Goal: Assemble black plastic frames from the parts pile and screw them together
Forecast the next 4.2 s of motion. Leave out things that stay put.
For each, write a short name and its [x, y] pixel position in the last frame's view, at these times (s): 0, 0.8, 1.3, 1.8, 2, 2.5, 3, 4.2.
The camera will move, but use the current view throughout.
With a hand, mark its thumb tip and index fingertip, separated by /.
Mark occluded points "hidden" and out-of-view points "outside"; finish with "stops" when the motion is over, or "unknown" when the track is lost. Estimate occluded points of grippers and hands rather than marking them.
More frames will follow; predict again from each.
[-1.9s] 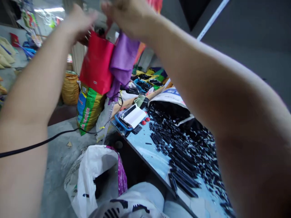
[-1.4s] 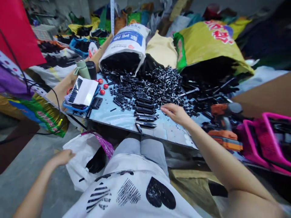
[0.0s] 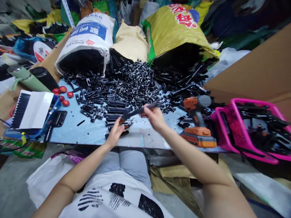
black plastic hinged frame: [118, 134] [116, 139] [117, 137] [125, 135] [125, 135] [124, 134] [125, 135] [127, 136]
long black plastic strip: [140, 110] [130, 140] [131, 137] [142, 140] [142, 140] [142, 140] [142, 140] [139, 138]
left hand: [124, 126]/[123, 119] [130, 145]/[127, 132] [130, 143]/[128, 134] [142, 115]/[142, 116] [121, 122]/[123, 120] [112, 131]/[112, 132] [114, 135]/[117, 132] [133, 143]/[131, 134]
right hand: [145, 106]/[143, 106] [134, 144]/[137, 140] [135, 141]/[138, 138] [151, 120]/[150, 118] [146, 125]/[143, 124] [141, 133]/[140, 129] [137, 131]/[135, 131] [137, 142]/[134, 134]

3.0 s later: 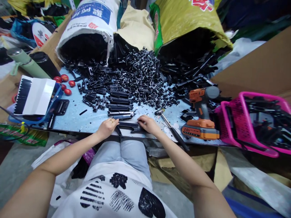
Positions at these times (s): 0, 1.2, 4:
orange and gray cordless drill: [202, 111] [202, 111] [137, 76]
left hand: [117, 124]/[119, 121] [136, 132]/[134, 124] [135, 107]/[127, 97]
right hand: [139, 121]/[137, 121] [140, 132]/[136, 124] [122, 83]/[126, 82]

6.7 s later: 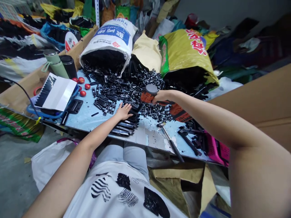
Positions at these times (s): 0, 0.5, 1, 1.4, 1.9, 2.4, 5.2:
orange and gray cordless drill: [163, 101] [161, 103] [159, 109] [161, 115] [158, 122] hidden [198, 131]
left hand: [133, 113]/[133, 106] [132, 113]/[133, 106] [136, 126]/[132, 117] [131, 137]/[131, 123] [130, 136]/[129, 124] [131, 134]/[133, 130] [70, 153]/[67, 153]
right hand: [151, 101]/[154, 100] [152, 109]/[153, 108] [151, 116]/[153, 115] [152, 123]/[154, 121] [148, 130]/[149, 129] unknown

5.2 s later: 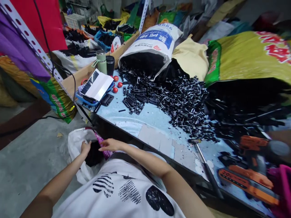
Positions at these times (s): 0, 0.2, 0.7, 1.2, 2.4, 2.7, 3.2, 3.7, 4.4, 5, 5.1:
black plastic channel bar: hidden hidden hidden hidden [161, 132] [157, 138] [171, 134] [177, 147] [170, 138] [163, 138] [162, 140]
short black plastic link: hidden hidden hidden hidden hidden [136, 89] [147, 132] [152, 120] [166, 132] [160, 128] [156, 133]
left hand: [93, 139]/[90, 138] [109, 125]/[106, 118] [145, 107]/[136, 97] [147, 105]/[139, 96] [140, 88]/[138, 84] [140, 92]/[138, 88] [147, 134]/[146, 131] [152, 122]/[153, 118] [166, 134]/[168, 129] [164, 130]/[166, 125] [160, 133]/[165, 128]
right hand: [99, 151]/[99, 145] [122, 132]/[120, 129] [163, 100]/[162, 96] [164, 73]/[174, 64] [163, 133]/[161, 124] [161, 140]/[161, 133] [174, 134]/[173, 132] [189, 154]/[197, 148] [173, 139]/[170, 129] [170, 135]/[168, 126] [183, 136]/[182, 131]

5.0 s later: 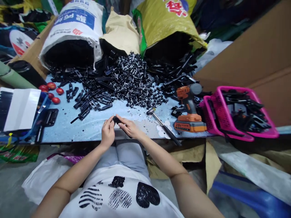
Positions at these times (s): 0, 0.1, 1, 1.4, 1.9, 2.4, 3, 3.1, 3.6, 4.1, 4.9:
black plastic channel bar: [123, 127] [124, 129] [115, 126] [114, 126] [115, 128] [113, 128] [111, 130] [112, 129] [116, 128] [114, 128] [119, 129]
short black plastic link: [114, 121] [114, 126] hidden hidden hidden hidden hidden hidden [107, 135] [107, 135] hidden
long black plastic strip: hidden hidden [164, 118] [169, 118] [137, 125] [132, 132] [129, 132] [129, 131] [135, 129] [133, 130] [131, 129]
left hand: [114, 123]/[116, 116] [116, 126]/[118, 118] [111, 128]/[115, 122] [110, 128]/[113, 122] [120, 129]/[121, 125] [125, 133]/[124, 126] [125, 135]/[122, 128] [126, 135]/[123, 126] [122, 106]/[124, 106] [98, 128]/[102, 128] [119, 136]/[118, 125]
right hand: [122, 123]/[119, 115] [136, 116]/[135, 111] [165, 109]/[166, 109] [168, 115]/[170, 114] [134, 128]/[135, 127] [127, 137]/[131, 133] [127, 135]/[130, 131] [128, 133]/[132, 129] [134, 110]/[132, 108] [128, 126]/[125, 126] [128, 133]/[125, 125]

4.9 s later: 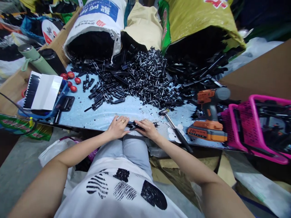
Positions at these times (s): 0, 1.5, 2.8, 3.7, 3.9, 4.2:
black plastic channel bar: [127, 124] [124, 101] stops
black plastic channel bar: hidden [120, 76] [138, 121] [135, 119] [134, 118] [132, 118]
left hand: [127, 131]/[128, 120] [110, 97]/[108, 94] [129, 117]/[130, 110] [130, 115]/[133, 107] [129, 113]/[133, 108] [126, 114]/[129, 109]
right hand: [136, 129]/[134, 121] [120, 80]/[122, 76] [134, 117]/[131, 107] [132, 119]/[134, 106] [132, 119]/[136, 106] [129, 118]/[129, 107]

